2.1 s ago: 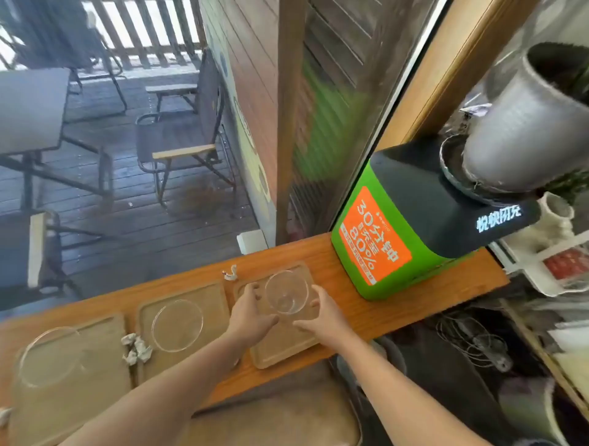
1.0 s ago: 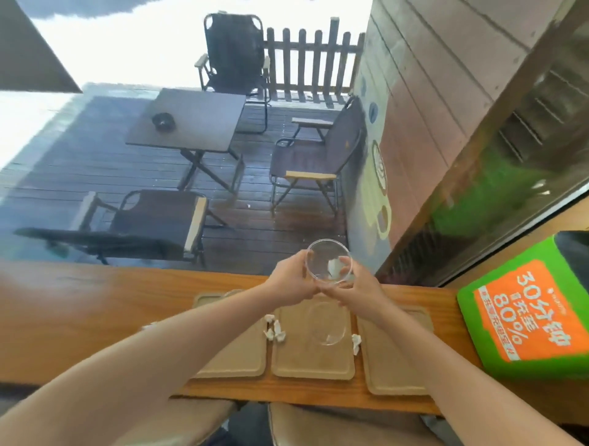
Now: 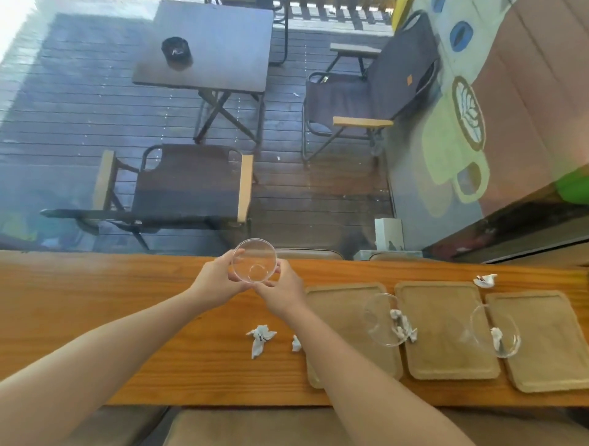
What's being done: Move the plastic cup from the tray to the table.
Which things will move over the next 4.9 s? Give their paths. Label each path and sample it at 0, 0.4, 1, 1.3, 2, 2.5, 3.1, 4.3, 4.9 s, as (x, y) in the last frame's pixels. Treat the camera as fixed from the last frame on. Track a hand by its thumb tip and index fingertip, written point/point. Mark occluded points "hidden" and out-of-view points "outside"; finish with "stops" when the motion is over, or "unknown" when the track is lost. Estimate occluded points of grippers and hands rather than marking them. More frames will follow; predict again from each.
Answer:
clear plastic cup: (385, 320) (385, 320) (385, 320) (385, 320) (300, 335) (173, 290) (193, 260) (198, 262) (198, 262)
left hand: (257, 283)/(247, 252) (248, 285)/(243, 256) (332, 351)/(327, 331) (365, 349)/(346, 303) (304, 361)/(297, 319) (176, 313)/(168, 271) (192, 283)/(187, 252) (388, 353)/(389, 335) (478, 347)/(468, 307)
right hand: (250, 280)/(266, 260) (256, 283)/(269, 262) (348, 380)/(349, 374) (396, 362)/(409, 331) (293, 358)/(313, 311) (170, 311)/(189, 286) (189, 283)/(209, 265) (430, 364)/(431, 367) (476, 344)/(496, 318)

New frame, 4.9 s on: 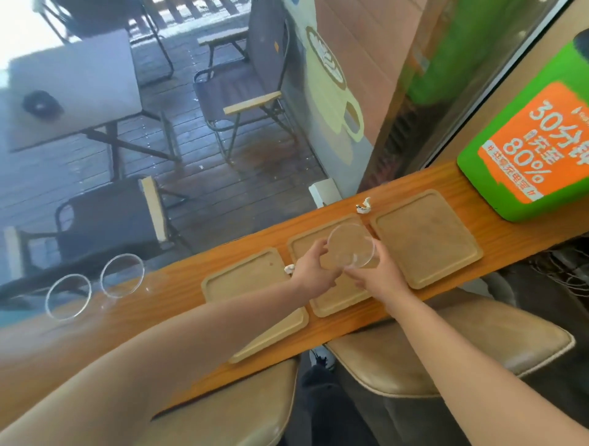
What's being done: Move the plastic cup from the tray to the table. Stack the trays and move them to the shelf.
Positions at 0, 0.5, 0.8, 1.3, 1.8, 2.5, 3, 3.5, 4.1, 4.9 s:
clear plastic cup: (351, 246) (213, 255) (183, 255) stops
square wooden tray: (250, 294) (250, 294) (250, 294) (250, 294) (250, 294) (253, 304) (248, 309) (261, 304) (245, 328) (344, 275)
left hand: (343, 269)/(332, 237) (210, 274)/(198, 253) (186, 275)/(167, 256) (186, 272)/(165, 255) (185, 280)/(175, 267) (215, 305)/(216, 310) (212, 297)/(211, 308) (221, 297)/(216, 295) (207, 319)/(205, 319) (305, 281)/(311, 273)
right hand: (339, 267)/(359, 237) (209, 280)/(224, 239) (181, 278)/(196, 239) (185, 273)/(194, 240) (196, 274)/(207, 245) (279, 301)/(289, 277) (281, 308)/(288, 281) (291, 298)/(308, 276) (268, 316)/(283, 291) (378, 254)/(374, 248)

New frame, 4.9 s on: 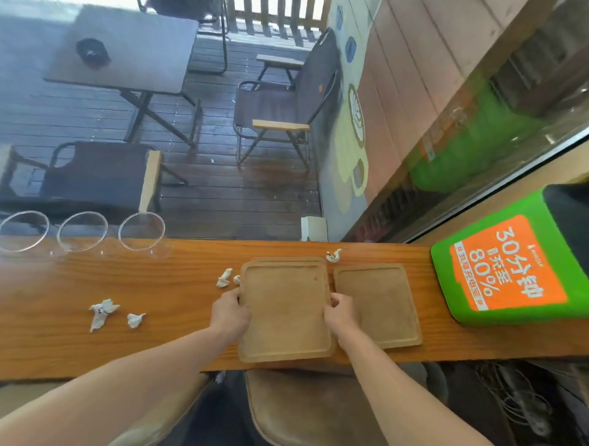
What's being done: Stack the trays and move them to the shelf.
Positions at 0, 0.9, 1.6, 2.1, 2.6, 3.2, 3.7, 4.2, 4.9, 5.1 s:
square wooden tray: (285, 311) (292, 298) (290, 297) (289, 289) (289, 289) (289, 289) (289, 289) hidden hidden hidden
square wooden tray: (379, 305) (379, 305) (379, 305) (379, 305) (375, 305) (385, 311) (346, 275) (293, 291) (290, 293) (288, 293)
left hand: (247, 302)/(255, 296) (252, 292)/(253, 280) (250, 294)/(246, 284) (346, 306)/(346, 306) (359, 320)/(351, 318) (353, 317)/(331, 307) (306, 286)/(298, 279) (258, 301)/(249, 296) (250, 303)/(249, 303) (257, 289)/(254, 295)
right hand: (325, 303)/(324, 296) (327, 294)/(328, 291) (324, 295)/(326, 285) (404, 298)/(409, 290) (409, 311)/(418, 308) (422, 317)/(417, 319) (384, 280)/(378, 280) (332, 293)/(337, 282) (322, 298)/(331, 285) (317, 294)/(326, 290)

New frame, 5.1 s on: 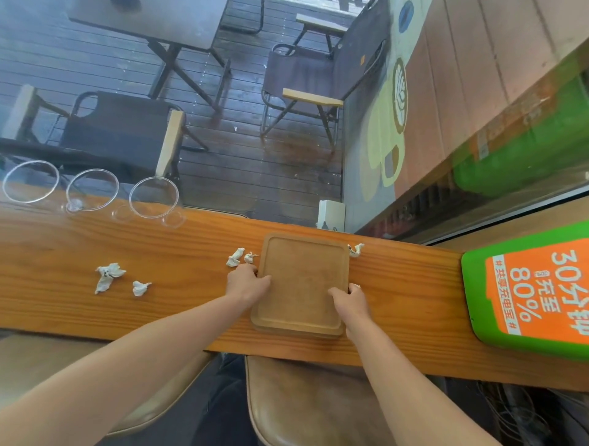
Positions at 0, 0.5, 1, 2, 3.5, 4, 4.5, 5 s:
square wooden tray: (301, 283) (305, 283) (340, 267) outside outside outside outside outside
left hand: (269, 275)/(265, 280) (283, 272)/(265, 272) (307, 241)/(293, 252) (519, 378)/(489, 378) outside outside outside outside
right hand: (331, 289)/(341, 285) (336, 275)/(343, 283) (377, 261)/(370, 266) outside outside outside outside outside

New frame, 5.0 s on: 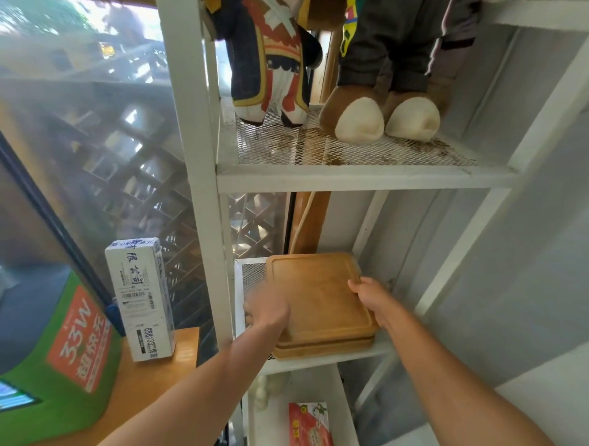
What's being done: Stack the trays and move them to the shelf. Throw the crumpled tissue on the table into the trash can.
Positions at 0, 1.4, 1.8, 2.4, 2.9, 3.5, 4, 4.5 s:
square wooden tray: (319, 299) (310, 291) (310, 291) hidden hidden hidden hidden hidden
left hand: (269, 290)/(272, 294) outside outside outside outside outside outside outside
right hand: (347, 280)/(349, 281) outside outside outside outside outside outside outside

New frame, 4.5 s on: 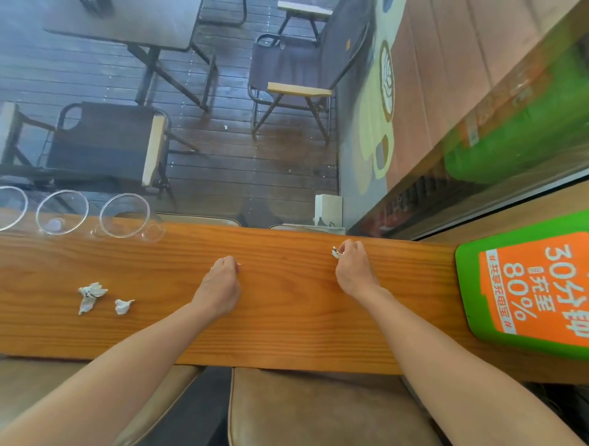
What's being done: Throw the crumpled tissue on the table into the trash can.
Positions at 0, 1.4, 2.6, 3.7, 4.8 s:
left hand: (230, 275)/(236, 274) (133, 305)/(138, 302) (80, 295)/(71, 291) (72, 307)/(70, 317) outside
right hand: (349, 255)/(338, 253) (209, 271)/(218, 268) (105, 288)/(113, 292) (95, 305)/(102, 306) outside

